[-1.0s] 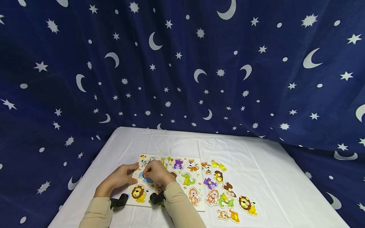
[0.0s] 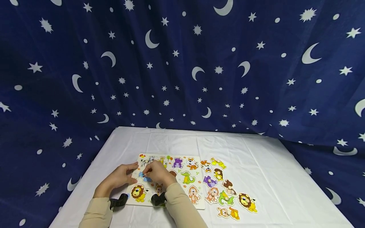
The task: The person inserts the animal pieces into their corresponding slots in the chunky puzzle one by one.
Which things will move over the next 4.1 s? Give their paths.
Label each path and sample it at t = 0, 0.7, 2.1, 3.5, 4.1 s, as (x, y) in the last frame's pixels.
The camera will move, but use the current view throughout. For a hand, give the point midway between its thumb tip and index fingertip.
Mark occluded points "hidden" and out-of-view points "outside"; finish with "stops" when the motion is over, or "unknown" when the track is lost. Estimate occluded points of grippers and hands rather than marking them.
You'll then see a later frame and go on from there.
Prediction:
right hand: (147, 177) (153, 177) (166, 175) (187, 173) (197, 173)

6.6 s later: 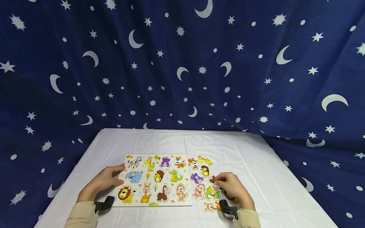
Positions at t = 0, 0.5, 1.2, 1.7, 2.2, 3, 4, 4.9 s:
lion puzzle piece: (229, 196) (229, 196) (229, 196) (229, 196) (229, 196) (230, 193) (231, 191) (221, 185)
right hand: (219, 185) (219, 186) (224, 185) (229, 186) (230, 191) (236, 198) (235, 193) (224, 188)

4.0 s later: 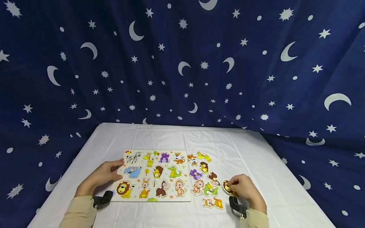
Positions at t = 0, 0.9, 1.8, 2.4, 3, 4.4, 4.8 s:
lion puzzle piece: (230, 188) (219, 182) (210, 182) (201, 178) (194, 178) (174, 176) (169, 177)
right hand: (234, 191) (222, 185) (212, 183) (204, 178) (195, 179) (176, 177) (172, 178)

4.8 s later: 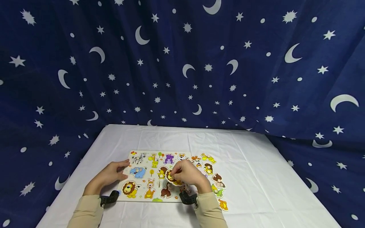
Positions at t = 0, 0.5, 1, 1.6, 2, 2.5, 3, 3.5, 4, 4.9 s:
lion puzzle piece: (173, 177) (168, 179) (165, 179) (158, 180) (154, 181) (150, 182) (147, 183) (141, 181) (139, 183) (131, 190)
right hand: (176, 179) (171, 180) (167, 181) (160, 181) (155, 182) (151, 182) (148, 184) (142, 183) (139, 185) (132, 190)

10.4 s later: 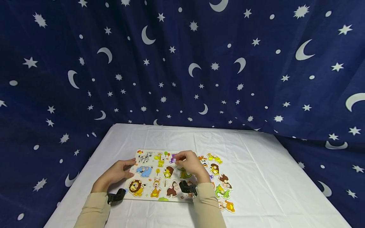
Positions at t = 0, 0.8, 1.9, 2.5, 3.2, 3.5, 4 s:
right hand: (178, 162) (198, 157) (214, 157) (217, 161) stops

